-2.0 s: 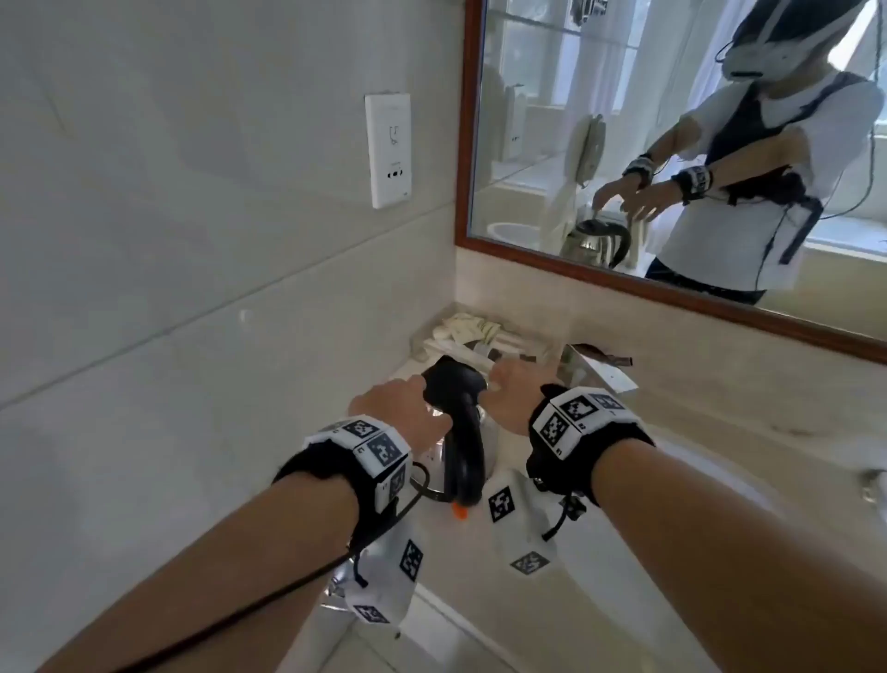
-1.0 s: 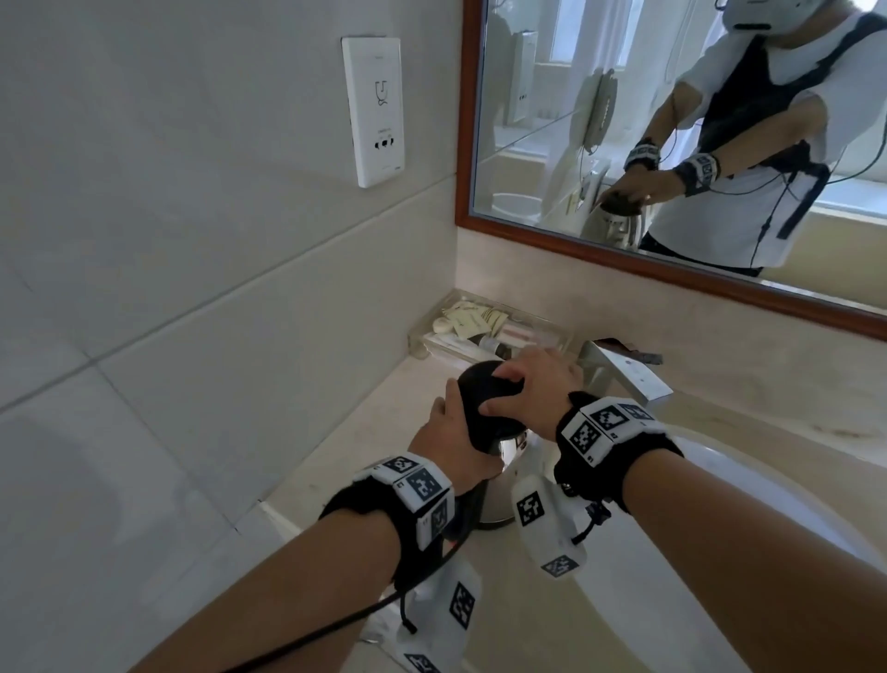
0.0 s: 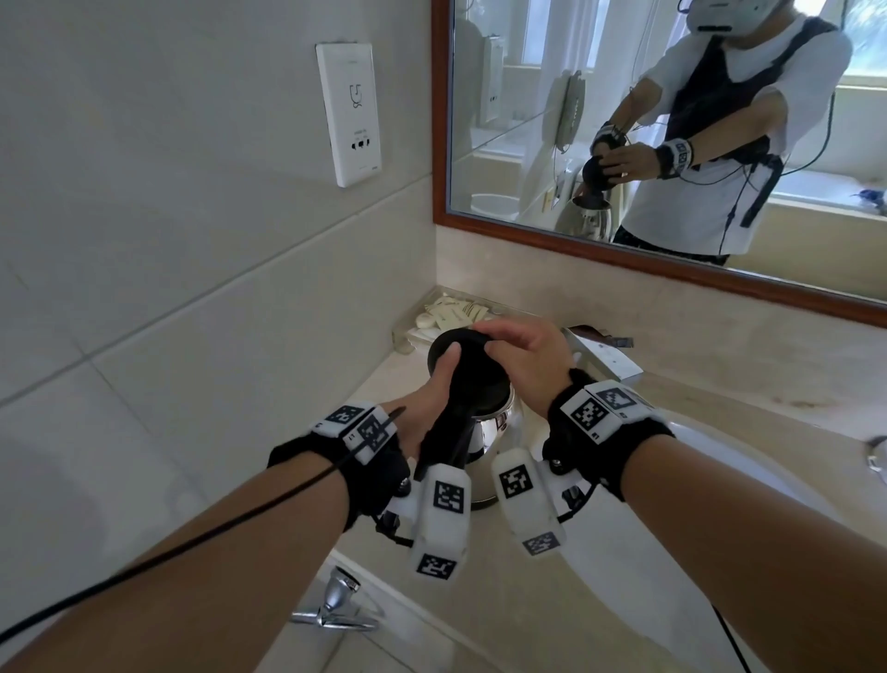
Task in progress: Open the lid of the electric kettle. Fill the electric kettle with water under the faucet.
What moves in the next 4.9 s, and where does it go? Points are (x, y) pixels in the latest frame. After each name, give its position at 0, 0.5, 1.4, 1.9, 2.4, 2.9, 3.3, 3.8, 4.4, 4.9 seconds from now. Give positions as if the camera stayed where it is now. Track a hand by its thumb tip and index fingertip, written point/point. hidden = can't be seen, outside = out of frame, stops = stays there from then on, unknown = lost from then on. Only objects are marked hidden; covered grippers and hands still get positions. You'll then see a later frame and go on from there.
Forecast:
steel electric kettle with black lid and handle: (474, 434) (475, 438) (549, 445) (620, 458) (625, 435) (631, 455) (633, 456) (622, 457) (620, 448) (620, 443)
left hand: (461, 353)/(488, 394) (473, 362)/(481, 425) (537, 358)/(551, 433) (625, 385)/(578, 433) (630, 383)/(571, 390) (612, 398)/(586, 401) (623, 410)/(585, 403) (620, 422)/(578, 413) (618, 411)/(578, 403) (617, 407)/(578, 398)
right hand: (488, 345)/(468, 328) (499, 346)/(472, 328) (591, 373)/(556, 348) (656, 340)/(628, 330) (649, 339)/(616, 328) (684, 354)/(667, 348) (644, 341)/(633, 330) (626, 340)/(614, 340) stops

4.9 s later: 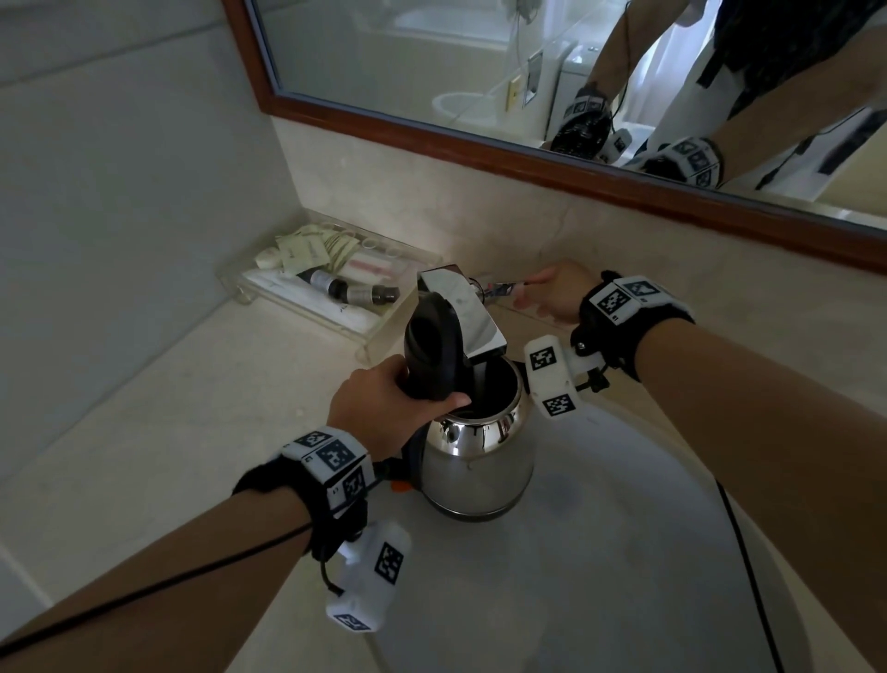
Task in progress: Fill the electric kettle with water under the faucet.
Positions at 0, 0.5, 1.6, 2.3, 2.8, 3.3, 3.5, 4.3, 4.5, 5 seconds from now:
left hand: (464, 393)/(427, 375) (471, 390)/(430, 370) (475, 388)/(433, 371) (475, 384)/(433, 369) stops
right hand: (510, 292)/(510, 295) (519, 282)/(515, 292) (523, 287)/(517, 282) (525, 291)/(516, 284) (510, 296)/(509, 286) (504, 330)/(503, 286) (508, 340)/(501, 290) stops

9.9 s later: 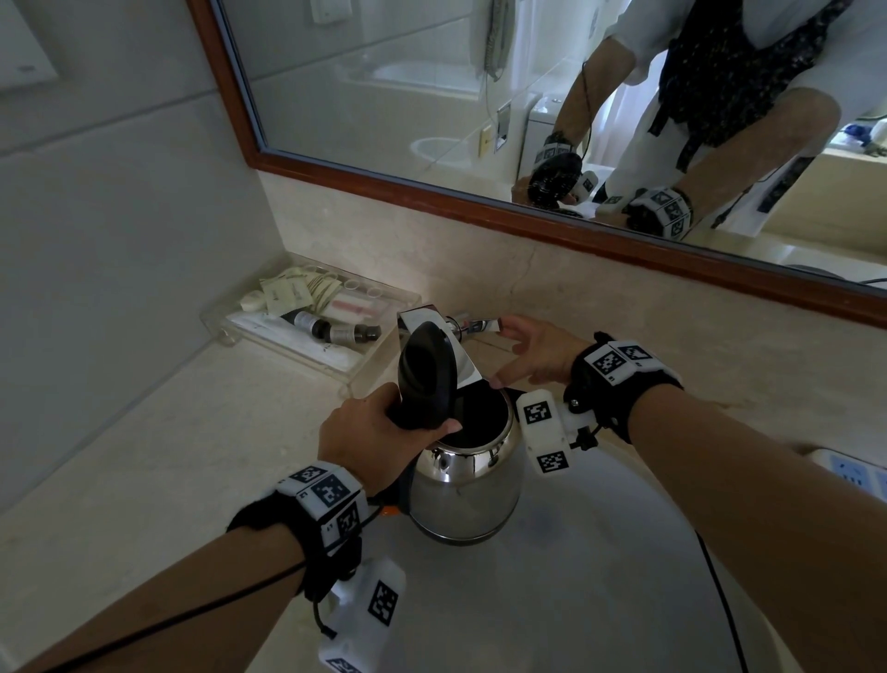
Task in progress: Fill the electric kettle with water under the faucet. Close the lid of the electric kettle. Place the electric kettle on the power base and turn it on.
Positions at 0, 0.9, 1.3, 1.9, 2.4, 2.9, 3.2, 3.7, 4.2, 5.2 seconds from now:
steel electric kettle with black lid and handle: (462, 465) (461, 466) (460, 466) (460, 467) (456, 467) (444, 488) (432, 535) (431, 601) outside outside
chrome faucet lever: (484, 325) (484, 326) (485, 326) (483, 326) (471, 330) stops
left hand: (458, 419)/(417, 404) (453, 422)/(414, 404) (455, 423)/(415, 407) (456, 420)/(414, 402) (447, 423)/(404, 408) (450, 437)/(397, 439) (446, 487)/(381, 490) (432, 508)/(372, 527) (433, 584)/(364, 593) outside
right hand: (488, 383)/(481, 326) (487, 383)/(481, 326) (486, 383)/(481, 329) (488, 383)/(484, 329) (482, 327)/(481, 327) (414, 370)/(433, 378) (415, 405)/(438, 417) (427, 450)/(440, 455) (495, 565)/(553, 492) outside

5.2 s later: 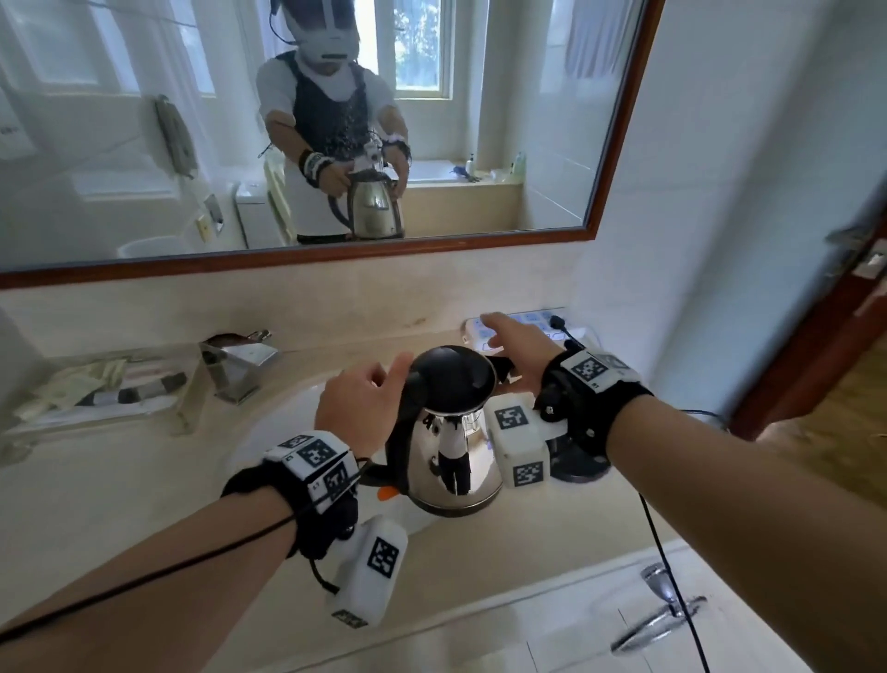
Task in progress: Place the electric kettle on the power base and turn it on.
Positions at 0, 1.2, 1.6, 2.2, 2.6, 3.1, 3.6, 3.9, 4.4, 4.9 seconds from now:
steel electric kettle with black lid and handle: (449, 437) (598, 397) (605, 399) (599, 403) (605, 402) (612, 401) (615, 402) (620, 405) (625, 415) (625, 415)
left hand: (406, 349)/(393, 395) (546, 337)/(557, 367) (567, 347)/(568, 381) (616, 364)/(590, 386) (619, 359)/(608, 393) (616, 360)/(609, 399) (619, 366)/(615, 406) (631, 383)/(628, 409) (636, 451)/(637, 496) (610, 450)/(608, 497)
right hand: (477, 318)/(477, 350) (585, 294)/(576, 324) (583, 302)/(584, 328) (568, 328)/(571, 338) (573, 329)/(565, 345) (586, 351)/(577, 350) (601, 356)/(590, 346) (628, 375)/(621, 377) (675, 484)/(650, 467) (605, 494)/(590, 490)

